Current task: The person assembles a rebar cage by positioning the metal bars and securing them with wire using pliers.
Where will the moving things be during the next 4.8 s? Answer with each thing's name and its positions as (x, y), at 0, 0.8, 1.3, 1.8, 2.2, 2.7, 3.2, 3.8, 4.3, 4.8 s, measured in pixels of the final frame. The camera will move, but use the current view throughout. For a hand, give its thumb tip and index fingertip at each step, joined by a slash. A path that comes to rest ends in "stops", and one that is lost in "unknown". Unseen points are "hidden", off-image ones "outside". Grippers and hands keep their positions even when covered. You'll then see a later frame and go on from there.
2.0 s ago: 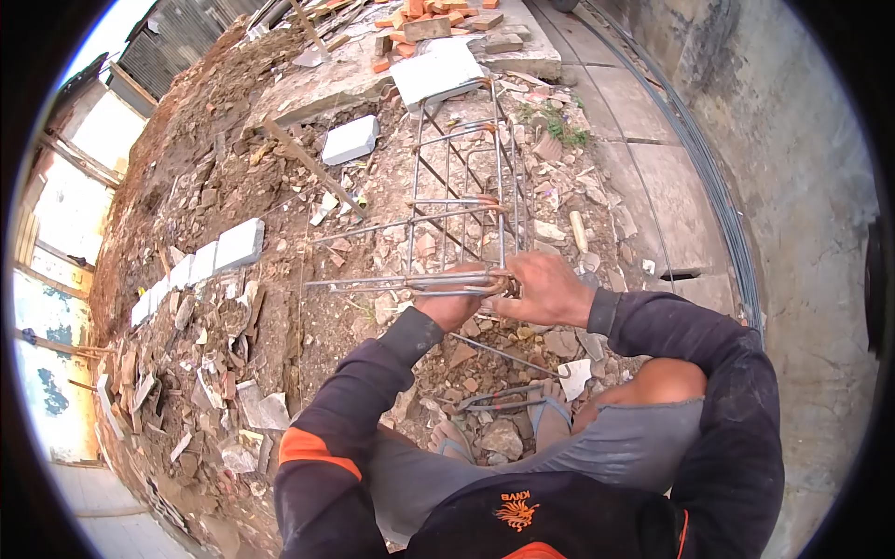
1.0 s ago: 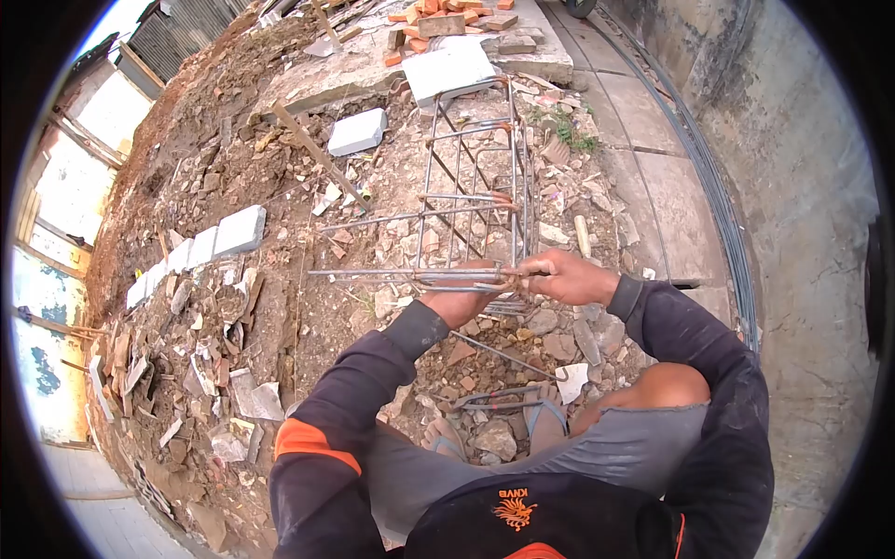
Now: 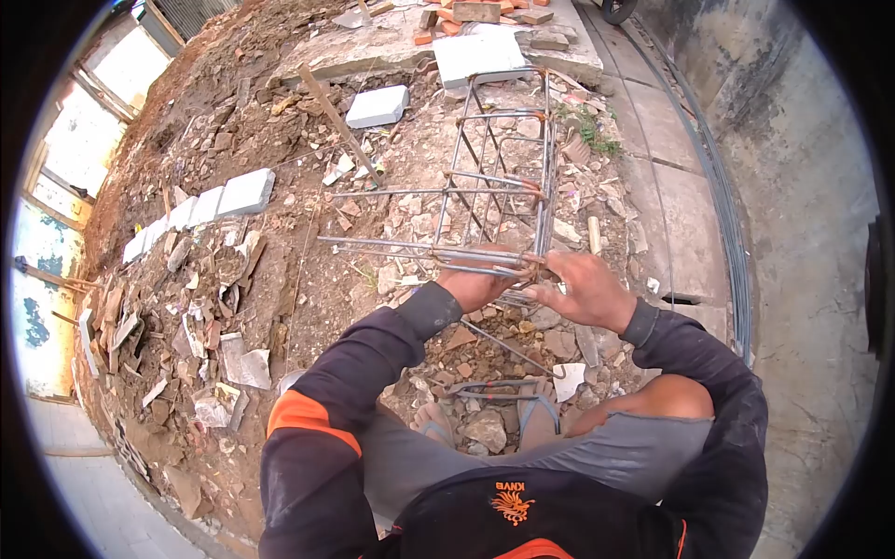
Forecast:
right hand: (540, 288)/(532, 259) (557, 286)/(553, 277) (544, 272)/(543, 275) (577, 290)/(573, 282) (572, 295)/(564, 288) (551, 257)/(547, 260) (552, 268)/(548, 272) (546, 276)/(547, 300) (602, 258)/(594, 247) (522, 400)/(525, 390)

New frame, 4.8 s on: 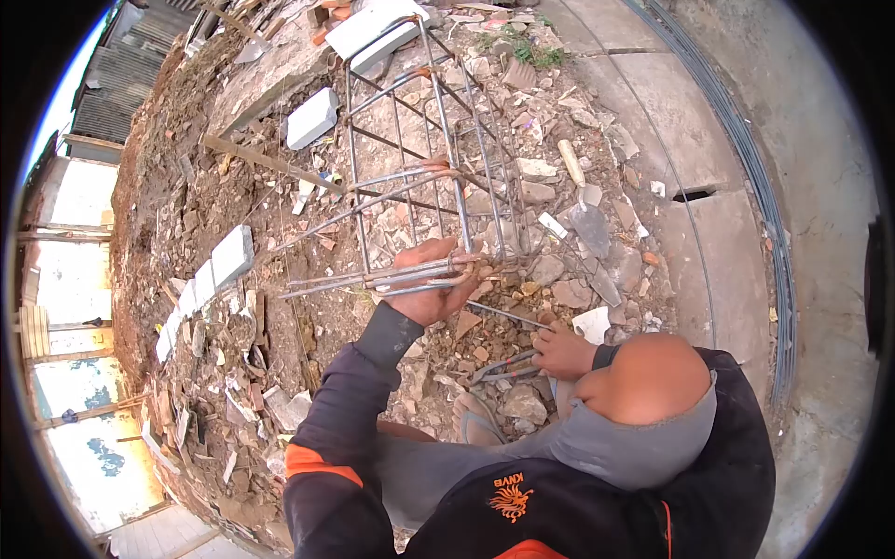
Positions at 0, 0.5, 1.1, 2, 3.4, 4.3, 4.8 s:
steel rebar cage: (413, 176) (406, 175) (402, 175) (402, 175) (393, 181) stops
long pliers with red-banded handles: (512, 366) (575, 342) (574, 217) (560, 200) (569, 228) (574, 252) (573, 252)
right hand: (544, 373)/(544, 361) (602, 356)/(608, 344) (633, 197)/(629, 163) (606, 164)/(615, 157) (629, 215)/(628, 194) (602, 256)/(622, 232) (608, 253)/(628, 220)

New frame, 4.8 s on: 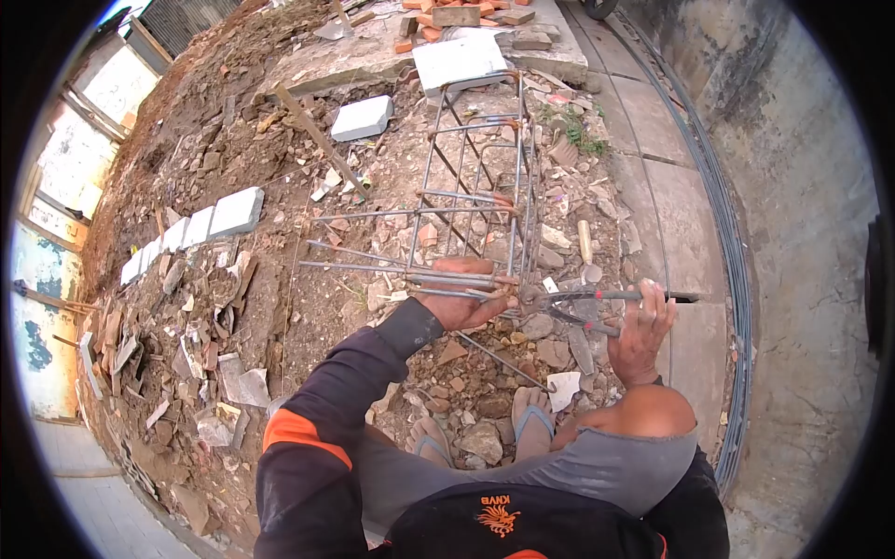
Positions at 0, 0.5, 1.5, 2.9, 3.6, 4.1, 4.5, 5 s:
long pliers with red-banded handles: (583, 307) (584, 306) (581, 302) (579, 325) (590, 289) stops
right hand: (610, 315)/(633, 293) (614, 319)/(631, 287) (607, 314)/(625, 293) (608, 356)/(611, 325) (633, 292)/(644, 259) (633, 295)/(642, 265) (631, 293)/(642, 265) (626, 302)/(637, 279)

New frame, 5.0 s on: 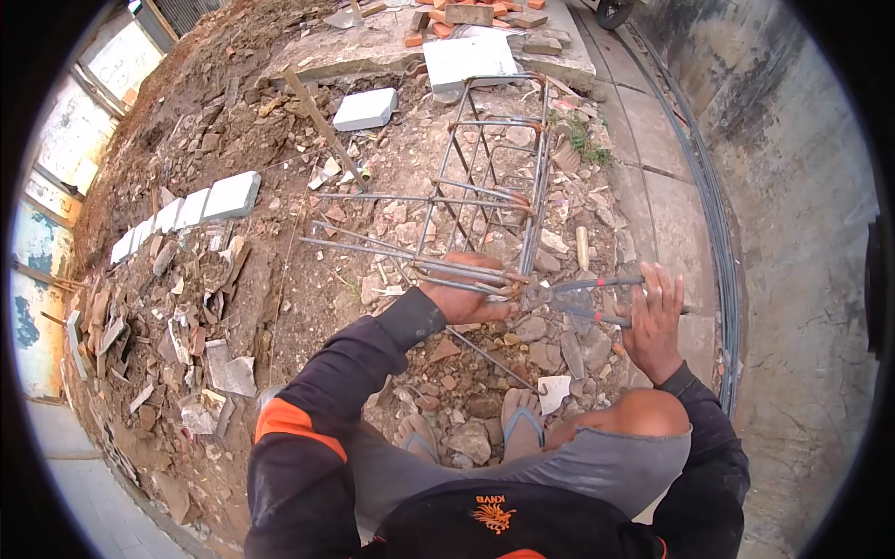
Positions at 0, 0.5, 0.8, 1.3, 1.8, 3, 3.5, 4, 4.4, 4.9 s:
long pliers with red-banded handles: (590, 299) (589, 305) (589, 303) (589, 304) (592, 307) (592, 313) (586, 311) (591, 321) (591, 320) (625, 284)
right hand: (625, 309)/(637, 288) (621, 327)/(632, 297) (628, 321)/(638, 299) (624, 321)/(635, 299) (629, 315)/(641, 315) (622, 341)/(624, 298) (612, 326)/(617, 314) (614, 357)/(620, 309) (615, 344)/(615, 312) (607, 328)/(598, 309)

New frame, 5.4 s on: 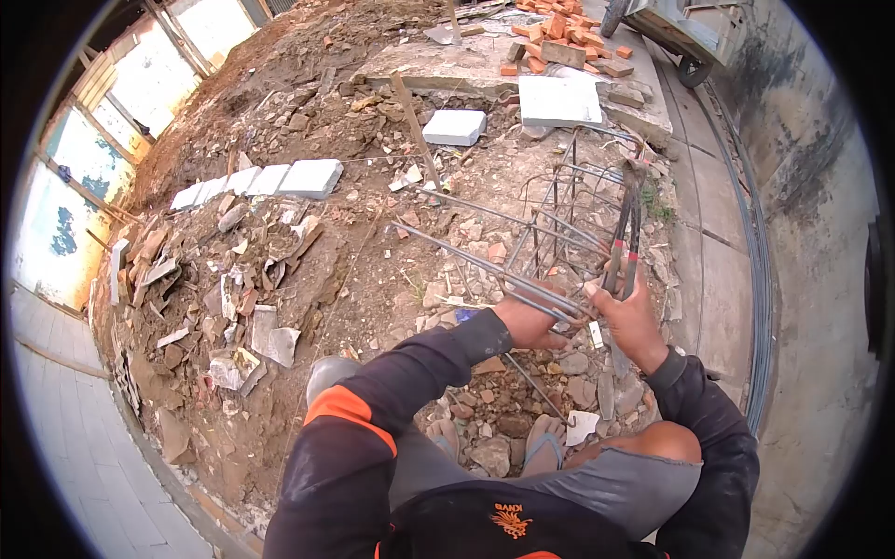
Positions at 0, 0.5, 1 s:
left hand: (562, 345)/(569, 314) (544, 340)/(557, 301) (474, 267)/(484, 268)

